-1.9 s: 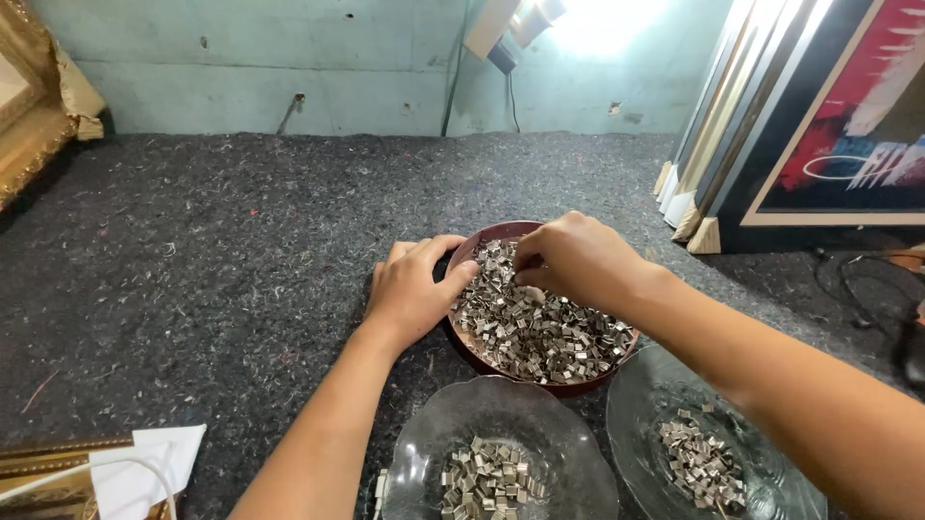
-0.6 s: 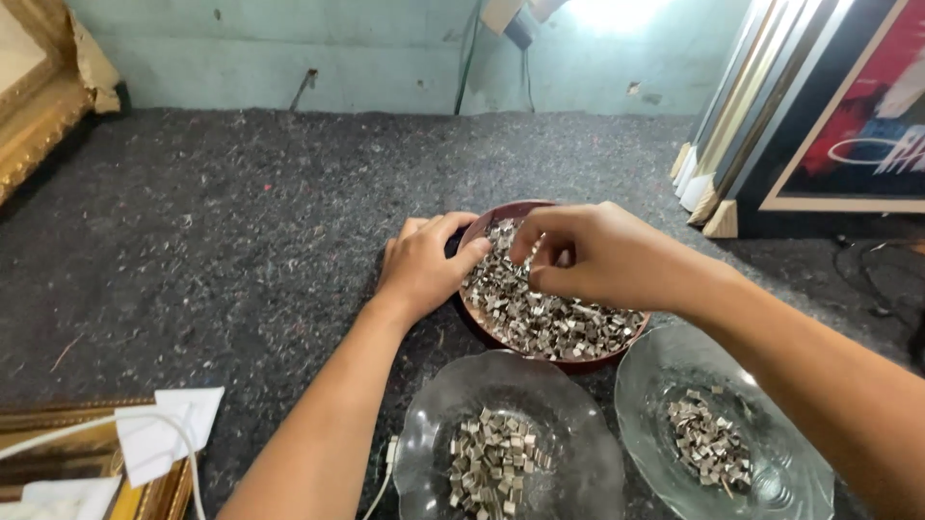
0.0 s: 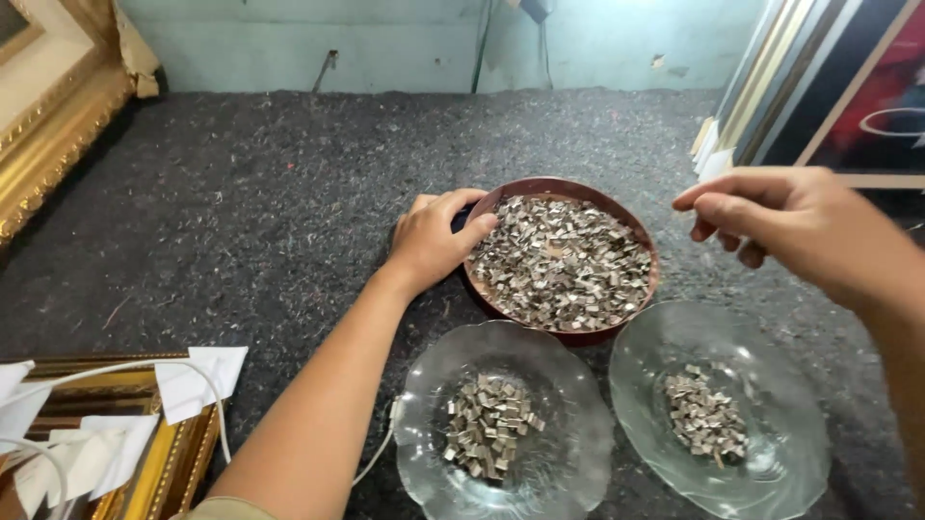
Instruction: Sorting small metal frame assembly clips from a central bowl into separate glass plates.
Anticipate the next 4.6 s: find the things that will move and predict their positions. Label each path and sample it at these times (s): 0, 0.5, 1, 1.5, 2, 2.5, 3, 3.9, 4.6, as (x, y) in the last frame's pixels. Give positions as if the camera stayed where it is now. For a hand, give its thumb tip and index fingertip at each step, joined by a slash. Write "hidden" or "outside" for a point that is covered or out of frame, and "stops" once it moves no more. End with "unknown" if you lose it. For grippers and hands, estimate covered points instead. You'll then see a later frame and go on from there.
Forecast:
small metal clip: hidden hidden hidden hidden (558, 238) (559, 272) (556, 329) hidden hidden
left hand: (492, 218)/(487, 197) (509, 206)/(508, 187) (552, 216)/(557, 214) (546, 238)/(545, 232) (553, 243)/(548, 236) (548, 273)/(548, 267) (547, 337)/(546, 318) (561, 248)/(561, 249) (558, 227)/(553, 225)
right hand: (704, 204)/(675, 215) (666, 238)/(654, 230) (669, 238)/(652, 231) (664, 243)/(649, 236) (667, 244)/(652, 237) (661, 249)/(648, 247) stops

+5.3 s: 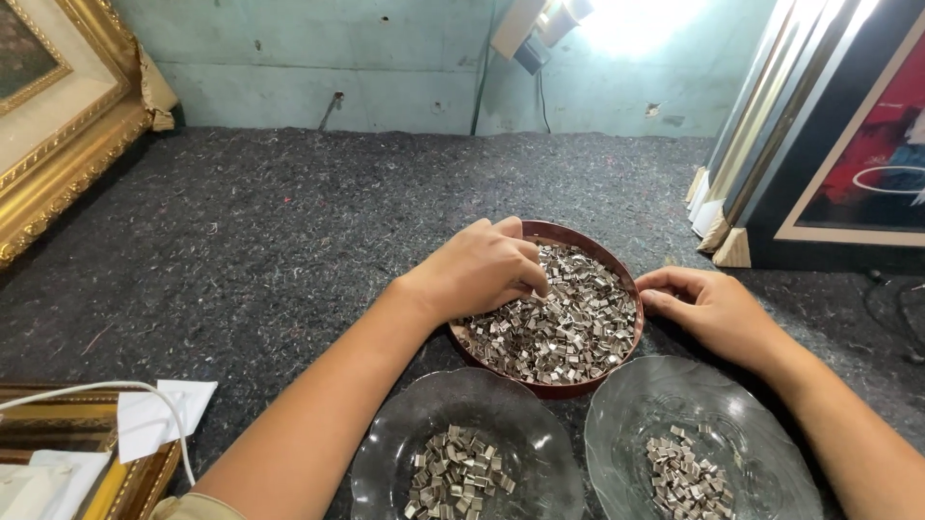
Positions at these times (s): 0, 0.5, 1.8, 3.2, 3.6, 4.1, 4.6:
small metal clip: hidden (526, 277) (509, 309) hidden hidden hidden hidden
left hand: (530, 305)/(547, 298) (524, 285)/(514, 283) (505, 310)/(516, 307) (528, 292)/(531, 289) (537, 295)/(535, 290) (540, 305)/(551, 290) (537, 301)/(540, 292)

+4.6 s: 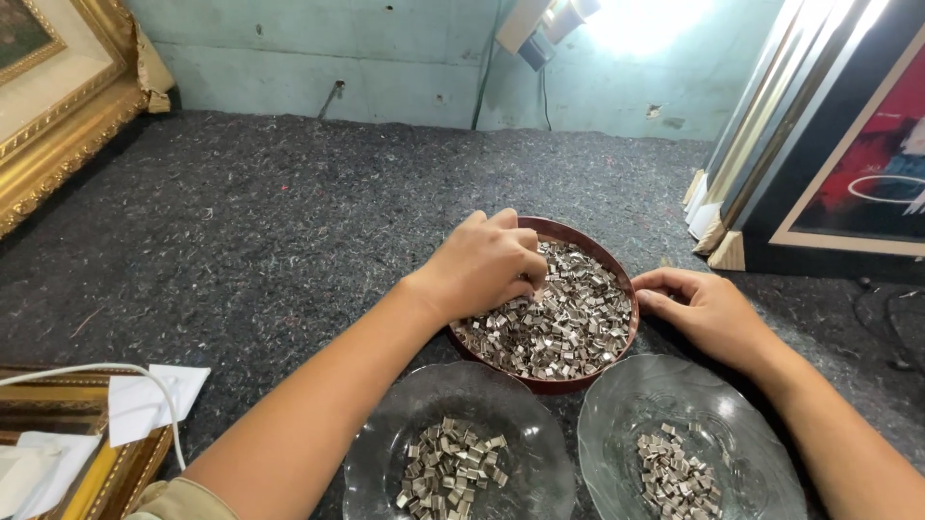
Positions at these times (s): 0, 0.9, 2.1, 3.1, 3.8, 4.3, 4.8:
small metal clip: hidden hidden hidden (525, 281) (486, 391) hidden hidden
left hand: (532, 297)/(536, 288) (513, 309)/(507, 302) (509, 256)/(526, 239) (523, 281)/(527, 284) (468, 399)/(494, 391) (494, 351)/(505, 357) (524, 284)/(534, 272)

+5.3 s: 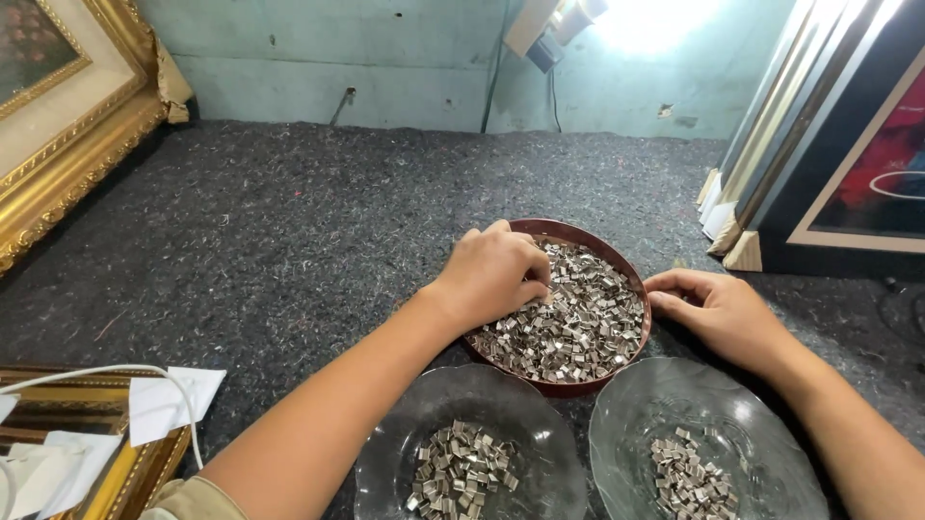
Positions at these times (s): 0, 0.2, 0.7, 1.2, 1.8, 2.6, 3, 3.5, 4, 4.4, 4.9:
small metal clip: hidden hidden hidden hidden (545, 293) (552, 271) (506, 401) hidden hidden hidden hidden
left hand: (550, 297)/(543, 290) (543, 275)/(544, 277) (535, 288)/(542, 283) (536, 282)/(538, 284) (532, 284)/(538, 296) (546, 266)/(555, 272) (490, 394)/(506, 411) (422, 263)/(424, 230) (458, 287)/(453, 249) (462, 284)/(460, 256) (462, 277)/(460, 256)
right hand: (652, 299)/(641, 301) (652, 299)/(639, 301) (651, 300)/(640, 300) (652, 300)/(641, 300) (652, 300)/(640, 299) (652, 297)/(639, 298) (658, 294)/(641, 294) (660, 297)/(644, 294) (685, 283)/(681, 295) (557, 322)/(549, 342) (599, 313)/(583, 316)

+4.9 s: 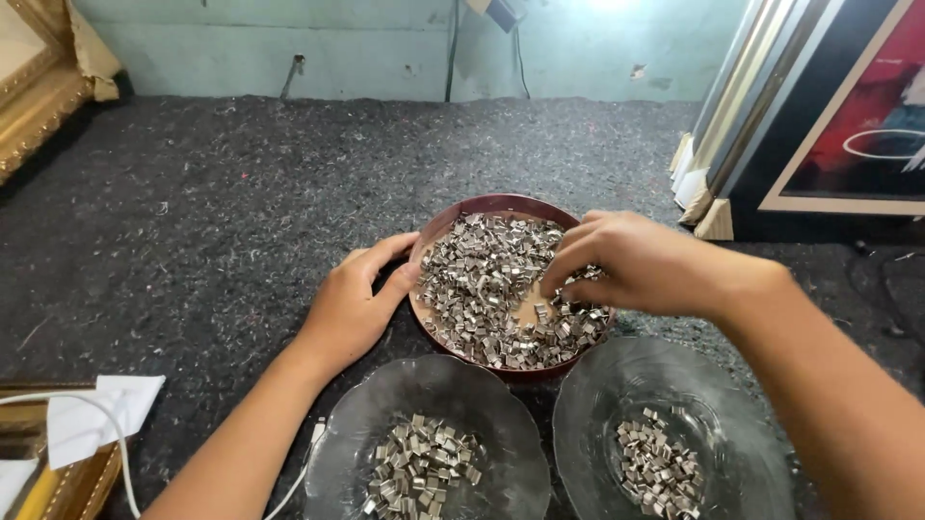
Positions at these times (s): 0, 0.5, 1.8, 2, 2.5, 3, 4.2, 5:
right hand: (561, 297)/(545, 299) (534, 314)/(536, 305) (543, 321)/(559, 315) (543, 301)/(554, 296) (529, 313)/(537, 307) (529, 310)/(534, 309) (530, 321)/(511, 315) (534, 310)/(530, 311)

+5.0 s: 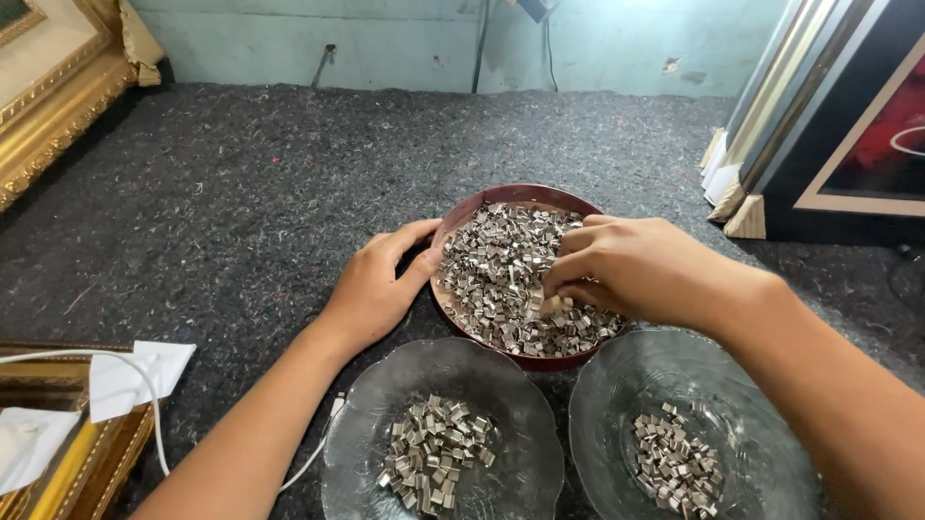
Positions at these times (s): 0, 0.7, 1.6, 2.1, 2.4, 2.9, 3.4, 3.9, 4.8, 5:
small metal clip: hidden (550, 294) (527, 296) hidden hidden hidden hidden hidden hidden hidden
small metal clip: hidden hidden hidden hidden hidden hidden hidden hidden (562, 272) (546, 260)
right hand: (561, 298)/(557, 300) (557, 301)/(551, 298) (533, 306)/(523, 298) (549, 272)/(532, 254) (610, 257)/(590, 272) (592, 251)/(592, 256) (580, 279)/(589, 280) (581, 277)/(580, 270) (564, 274)/(566, 275) (550, 262)/(549, 267)

